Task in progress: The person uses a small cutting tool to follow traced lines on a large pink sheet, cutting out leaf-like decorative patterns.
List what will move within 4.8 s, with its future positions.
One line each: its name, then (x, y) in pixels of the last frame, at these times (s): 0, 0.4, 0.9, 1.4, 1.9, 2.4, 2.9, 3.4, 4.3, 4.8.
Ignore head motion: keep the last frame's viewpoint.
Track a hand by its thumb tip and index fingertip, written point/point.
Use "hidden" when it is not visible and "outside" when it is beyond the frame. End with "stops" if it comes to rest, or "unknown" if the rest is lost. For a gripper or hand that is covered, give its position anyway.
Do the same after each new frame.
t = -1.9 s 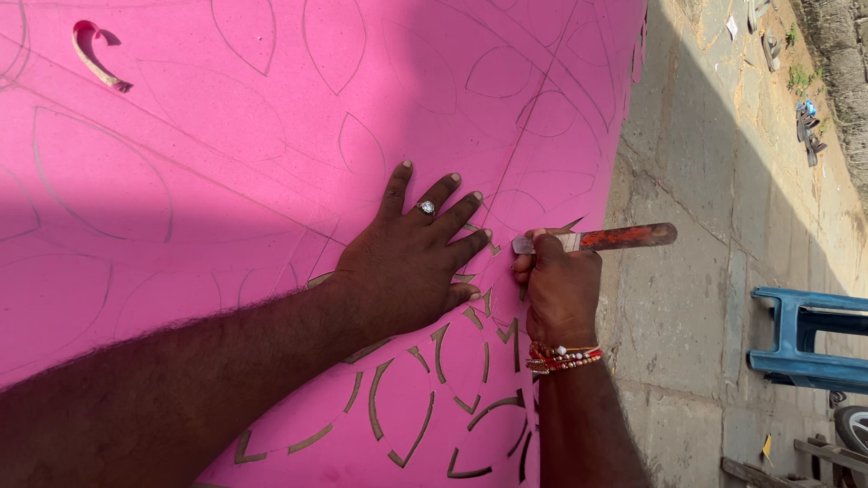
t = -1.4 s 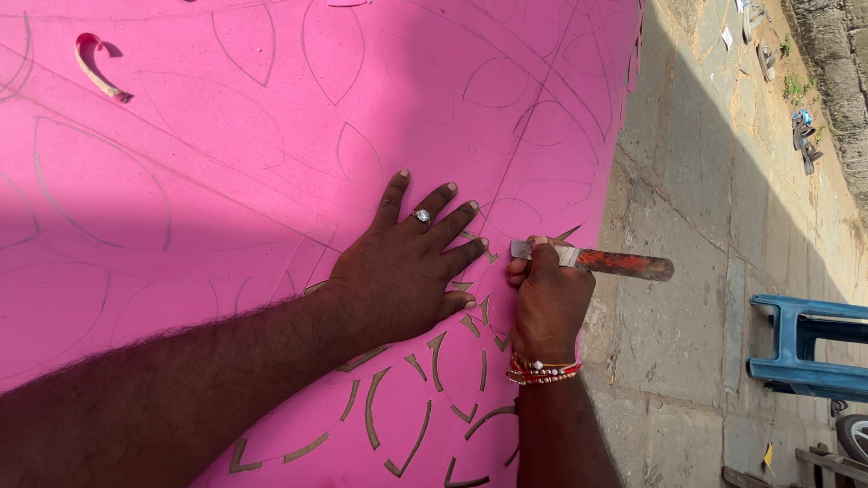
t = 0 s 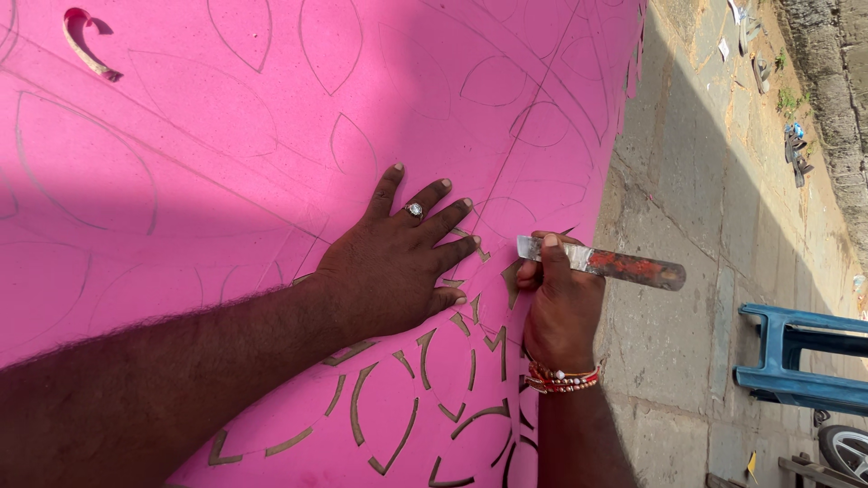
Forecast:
red-handled cutting knife: (601, 263) (584, 216) (565, 208) (559, 204) (547, 180) (550, 189) (551, 198) (562, 205) (555, 191) (529, 175)
left hand: (461, 304)/(473, 236) (462, 297)/(471, 239) (460, 292)/(465, 234) (460, 292)/(464, 235) stops
right hand: (547, 236)/(528, 241) (526, 217)/(519, 215) (511, 217)/(504, 218) (506, 213)/(498, 215) (493, 209)/(498, 217) (494, 217)/(493, 220) (499, 227)/(495, 225) (509, 233)/(508, 231) (493, 215)/(493, 215) (493, 219)/(494, 211)

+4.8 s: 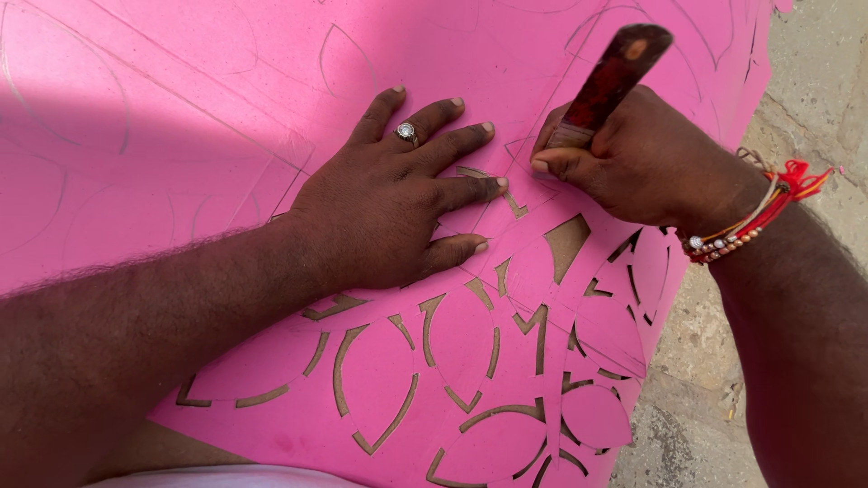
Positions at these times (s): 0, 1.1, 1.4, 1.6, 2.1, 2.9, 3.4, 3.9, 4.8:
red-handled cutting knife: (597, 102) (656, 130) (641, 129) (632, 124) (612, 117) (657, 130) (637, 124) (603, 116) (656, 147)
left hand: (478, 254)/(492, 185) (480, 250)/(496, 186) (484, 256)/(502, 187) (484, 255)/(502, 186) (477, 250)/(503, 183) (474, 247)/(494, 182) (478, 250)/(498, 182) (476, 250)/(498, 186) (474, 234)/(495, 163)
right hand: (541, 165)/(548, 156) (552, 158)/(556, 170) (545, 160)/(550, 171) (536, 157)/(545, 168) (538, 170)/(550, 181) (559, 176)/(564, 182) (542, 161)/(545, 167) (535, 168)/(546, 179) (566, 136)/(552, 152)

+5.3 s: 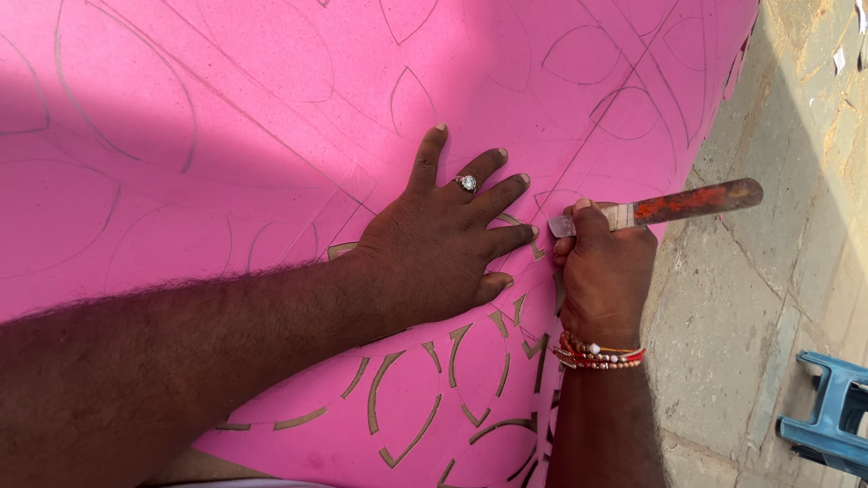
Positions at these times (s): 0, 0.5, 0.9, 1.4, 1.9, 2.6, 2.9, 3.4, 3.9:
red-handled cutting knife: (654, 210) (648, 218) (659, 242) (660, 236) (651, 200) (646, 229) (656, 226) (652, 219) (645, 215)
right hand: (581, 203)/(563, 215) (569, 213)/(558, 225) (597, 218)/(573, 221) (601, 214)/(573, 236) (583, 202)/(566, 223) (580, 222)/(570, 237) (593, 220)/(584, 232) (582, 224)/(572, 223) (571, 221)/(565, 223)

